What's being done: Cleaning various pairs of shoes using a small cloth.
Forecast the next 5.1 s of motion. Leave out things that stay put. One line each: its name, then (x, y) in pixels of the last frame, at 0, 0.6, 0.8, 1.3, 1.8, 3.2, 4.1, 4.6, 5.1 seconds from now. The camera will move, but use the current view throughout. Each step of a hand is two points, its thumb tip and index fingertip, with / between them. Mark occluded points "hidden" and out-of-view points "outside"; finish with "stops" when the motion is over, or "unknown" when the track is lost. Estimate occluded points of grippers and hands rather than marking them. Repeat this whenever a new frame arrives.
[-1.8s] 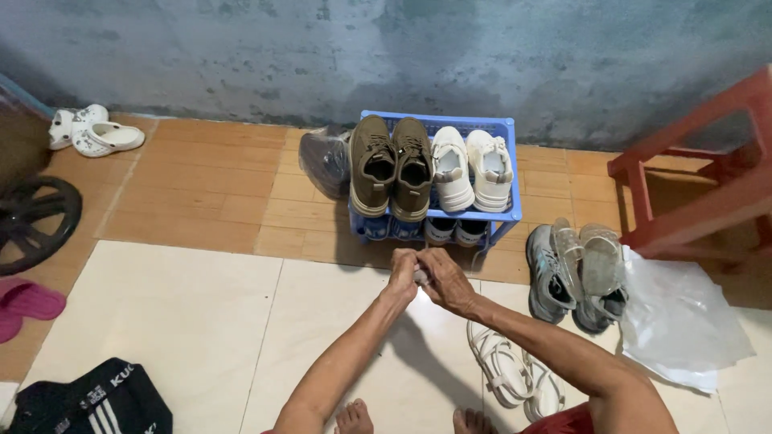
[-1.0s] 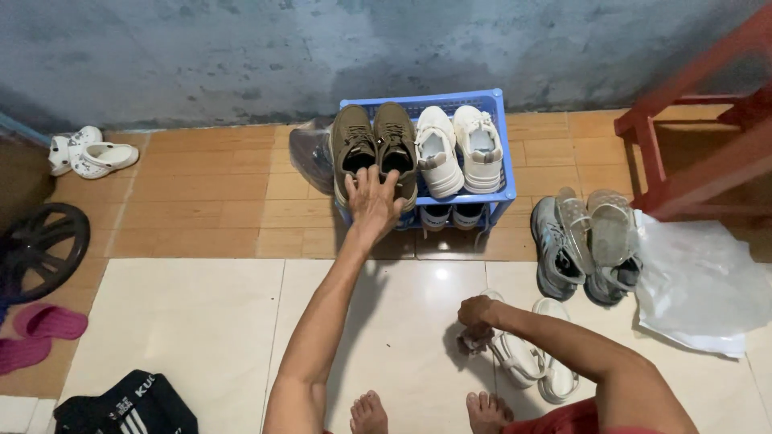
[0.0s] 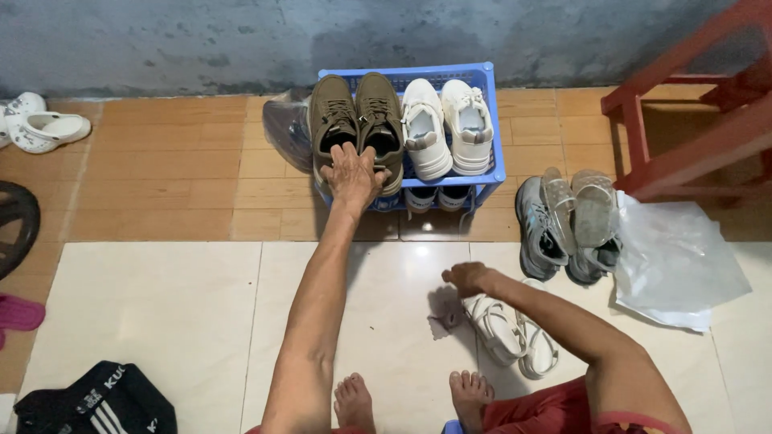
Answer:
small grey-pink cloth: (446, 321) (446, 321) (446, 321) (446, 321) (446, 321) (446, 321) (446, 321) (456, 359) (438, 350)
brown sneaker: (333, 127) (331, 128) (331, 129) (333, 128) (335, 128) (282, 285) (302, 297) (295, 300) (295, 300)
brown sneaker: (379, 127) (377, 126) (377, 126) (377, 125) (380, 133) (319, 293) (328, 290) stops
pair of white sneakers: (446, 128) (446, 128) (442, 122) (444, 122) (515, 114) (378, 275) stops
left hand: (386, 175)/(370, 161) (385, 175)/(371, 162) (385, 176)/(371, 167) (376, 166)/(366, 167) (372, 156)/(370, 162) (299, 325)/(295, 315) (323, 347)/(321, 329) (357, 356)/(355, 333) (420, 384)/(418, 355)
right hand: (459, 291)/(451, 280) (432, 168)/(427, 123) (431, 168)/(433, 133) (444, 170)/(448, 147) (521, 191)/(538, 164) (384, 321)/(379, 296) (428, 290)/(428, 280) (449, 329)/(453, 324) (439, 347)/(437, 332)

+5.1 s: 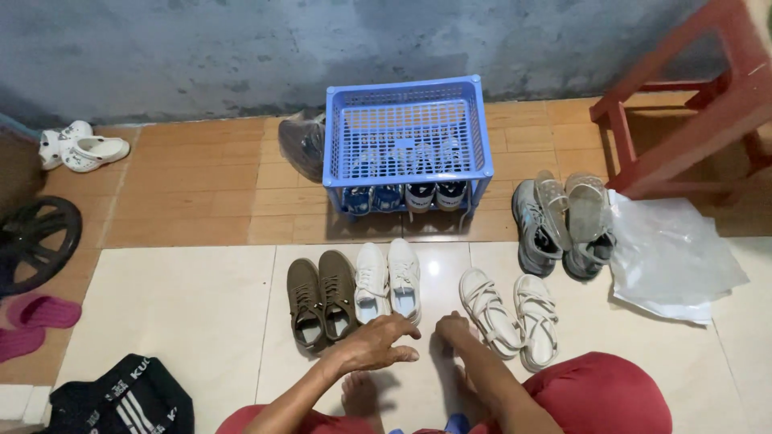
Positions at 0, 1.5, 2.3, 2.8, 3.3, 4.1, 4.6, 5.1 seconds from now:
small grey-pink cloth: (444, 346) (346, 270) (334, 263) (330, 264) (327, 267) (340, 282) (347, 288) (359, 298)
pair of black-and-white sneakers: (435, 195) (429, 190) (434, 201) (453, 275) (509, 270) stops
left hand: (415, 357)/(415, 334) (359, 268)/(361, 265) (348, 265)/(353, 262) (341, 263)/(344, 258) (341, 266)/(343, 262) (355, 285)/(359, 277) (361, 305)/(368, 297) (360, 322)/(369, 303)
right hand: (446, 345)/(444, 331) (438, 202)/(431, 183) (439, 212)/(436, 205) (479, 303)/(467, 287) (522, 298)/(516, 297) (423, 245)/(409, 220) (372, 205)/(359, 187) (363, 206)/(359, 187)

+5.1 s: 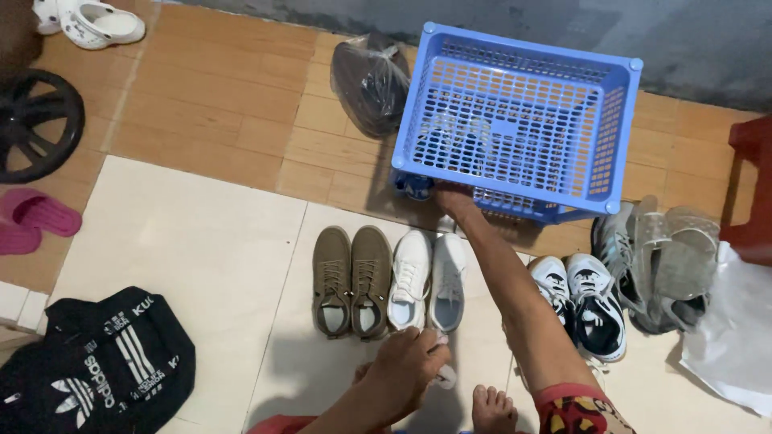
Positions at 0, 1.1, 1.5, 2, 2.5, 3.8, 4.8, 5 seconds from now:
small grey-pink cloth: (443, 365) (431, 369) (431, 361) (454, 314) (486, 287) (559, 290) (476, 313) (454, 309)
pair of blue-laced striped sneakers: (428, 186) (527, 288) (503, 283) (506, 319) stops
left hand: (426, 376)/(441, 356) (419, 368)/(436, 350) (424, 352)/(429, 345) (437, 301)/(441, 293) (471, 292)/(470, 271) (533, 281)/(521, 264) (368, 323)/(368, 317) (373, 339)/(374, 334)
right hand: (429, 187)/(431, 163) (528, 329)/(517, 316) (492, 343)/(484, 324) (458, 340)/(458, 284) (494, 294)/(494, 283) (579, 302)/(573, 288) (480, 332)/(477, 311) (458, 333)/(455, 308)

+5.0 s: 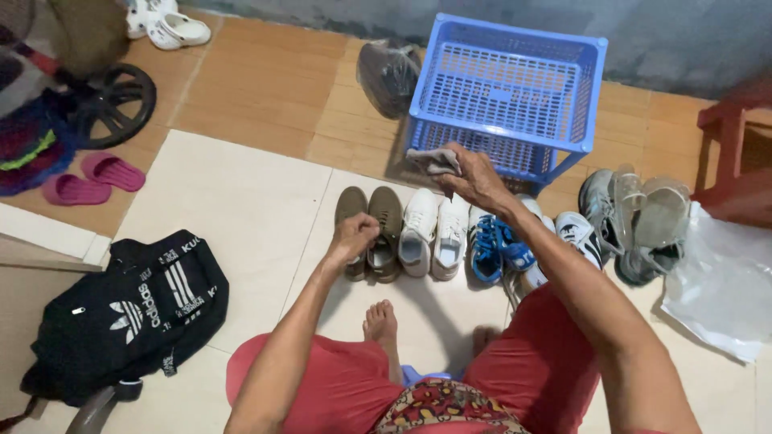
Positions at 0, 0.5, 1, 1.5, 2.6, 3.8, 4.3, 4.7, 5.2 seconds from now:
small grey-pink cloth: (434, 162) (436, 169) (481, 174) (505, 193) (477, 215) (466, 211) (455, 189) (417, 229) (436, 205)
brown sneaker: (351, 217) (351, 217) (351, 217) (339, 225) (349, 222) (337, 235) (355, 214) (412, 226) (416, 235)
left hand: (376, 230)/(377, 229) (395, 239)/(388, 242) (400, 265)/(390, 255) (367, 251)/(365, 254) (373, 236)/(359, 226) (338, 249)/(340, 253) (361, 223)/(356, 214) (416, 255)/(418, 244) (421, 300)/(423, 287)
right hand: (438, 179)/(435, 163) (436, 187)/(428, 168) (479, 192)/(481, 178) (502, 209)/(506, 184) (488, 221)/(481, 204) (463, 225)/(464, 208) (453, 204)/(452, 189) (424, 243)/(423, 222) (445, 212)/(426, 206)

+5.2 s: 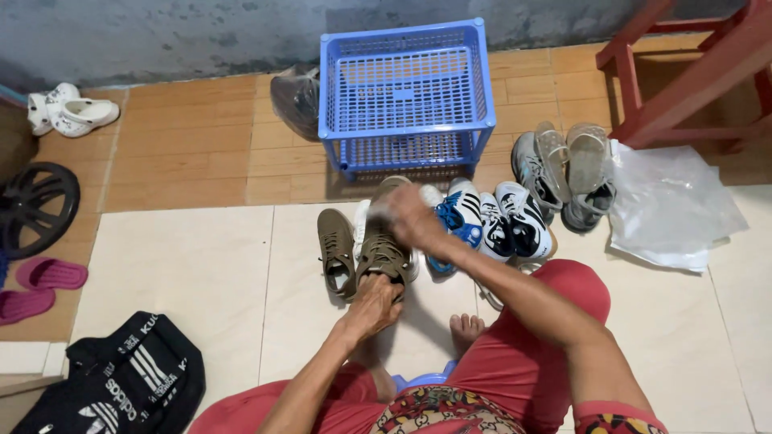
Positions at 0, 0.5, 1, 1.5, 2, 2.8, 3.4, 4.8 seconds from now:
small grey-pink cloth: (381, 210) (400, 194) (379, 243) (387, 293) (392, 293) (399, 293) (406, 293) hidden
brown sneaker: (386, 239) (391, 252) (357, 250) (316, 206) (325, 76) (341, 71) (340, 64) (351, 75)
left hand: (400, 305)/(399, 291) (403, 306)/(404, 296) (369, 240)/(374, 241) (358, 216)/(344, 226) (356, 140)/(347, 133) (359, 104)/(352, 102) (360, 102)/(349, 97) (371, 275)/(366, 269)
right hand: (392, 215)/(372, 215) (394, 207)/(398, 192) (391, 251)/(378, 238) (394, 295)/(384, 289) (405, 292)/(391, 288) (411, 292)/(397, 287) (411, 294)/(401, 286) (412, 263)/(408, 259)

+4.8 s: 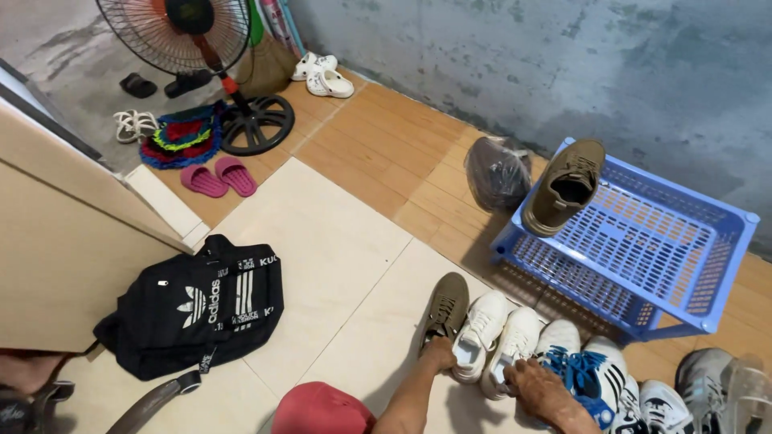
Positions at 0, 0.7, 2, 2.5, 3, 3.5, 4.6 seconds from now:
small grey-pink cloth: hidden hidden (479, 339) (470, 349) (460, 359) (509, 318) (452, 393)
brown sneaker: (444, 313) (443, 314) (474, 359) (458, 325) (432, 336) (485, 374) (520, 372)
left hand: (452, 358)/(448, 346) (437, 334)/(433, 333) (467, 307)/(488, 322) (419, 299)/(449, 305) (452, 332)/(441, 337) (488, 412)/(484, 394) (498, 429)/(508, 417)
right hand: (513, 386)/(509, 378) (518, 385)/(516, 378) (481, 346)/(470, 327) unknown

